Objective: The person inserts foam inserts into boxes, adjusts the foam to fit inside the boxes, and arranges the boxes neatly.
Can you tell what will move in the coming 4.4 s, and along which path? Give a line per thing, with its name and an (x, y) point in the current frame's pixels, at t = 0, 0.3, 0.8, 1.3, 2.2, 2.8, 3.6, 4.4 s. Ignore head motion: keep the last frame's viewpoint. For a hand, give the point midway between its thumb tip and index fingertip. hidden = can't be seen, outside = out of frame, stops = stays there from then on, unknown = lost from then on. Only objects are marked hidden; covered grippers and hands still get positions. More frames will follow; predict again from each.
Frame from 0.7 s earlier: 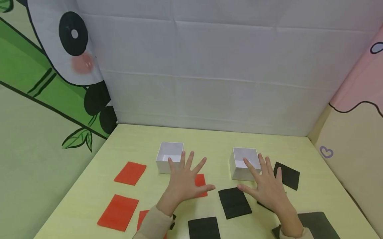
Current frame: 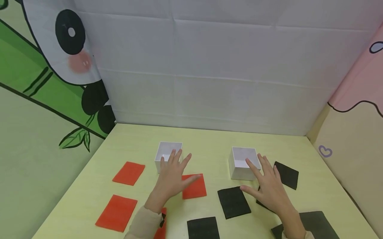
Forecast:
left hand: (190, 164) (182, 163) (167, 157) (157, 153) stops
right hand: (238, 173) (237, 173) (237, 174) (236, 177) (235, 179) (229, 193) (229, 201) (230, 202)

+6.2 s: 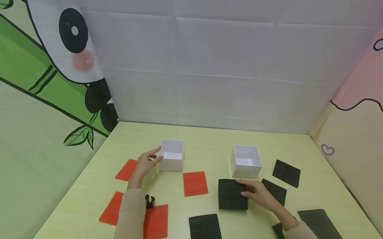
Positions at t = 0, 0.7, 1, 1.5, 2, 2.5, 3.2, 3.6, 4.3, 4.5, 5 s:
black foam square: (233, 195) (224, 187) (219, 181) (213, 171) (204, 162) (198, 155) (190, 145) (178, 144) (173, 145) (173, 146) (172, 148)
right hand: (233, 187) (225, 180) (221, 174) (215, 165) (207, 156) (202, 149) (195, 138) (183, 138) (178, 139) (178, 140) (177, 141)

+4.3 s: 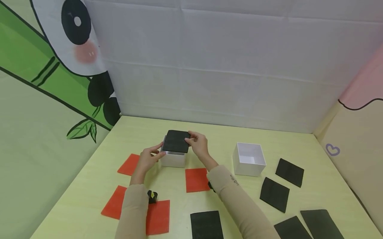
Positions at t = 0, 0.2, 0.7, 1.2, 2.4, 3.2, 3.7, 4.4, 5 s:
right hand: (182, 135) (181, 136) (180, 138) (177, 140) (174, 144) (166, 144) (166, 146) (173, 147) (174, 149)

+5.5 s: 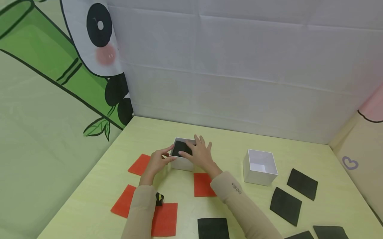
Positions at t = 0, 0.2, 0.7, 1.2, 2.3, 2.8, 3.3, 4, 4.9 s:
right hand: (178, 147) (173, 151) (170, 156) (169, 158) (187, 155) (193, 159) (197, 169) (204, 185) (211, 217)

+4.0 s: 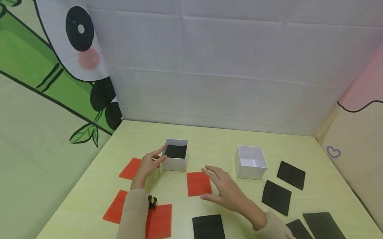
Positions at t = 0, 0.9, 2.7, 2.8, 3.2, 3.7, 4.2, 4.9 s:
black foam square: (208, 228) (208, 228) (209, 223) (209, 223) (208, 222) (212, 219) (209, 210) (203, 195)
right hand: (196, 182) (205, 213) (210, 218) (210, 218) (210, 220) (213, 210) (211, 200) (206, 187)

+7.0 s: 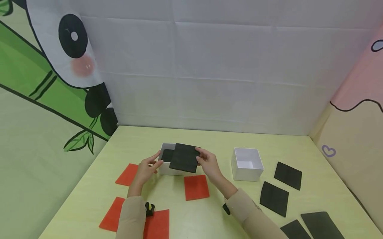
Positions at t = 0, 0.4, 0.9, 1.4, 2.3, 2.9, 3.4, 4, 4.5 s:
black foam square: (185, 158) (180, 149) (176, 146) (173, 149) stops
right hand: (190, 152) (186, 143) (181, 139) (177, 140) (174, 149) (173, 152) (167, 150) (166, 155) (171, 152)

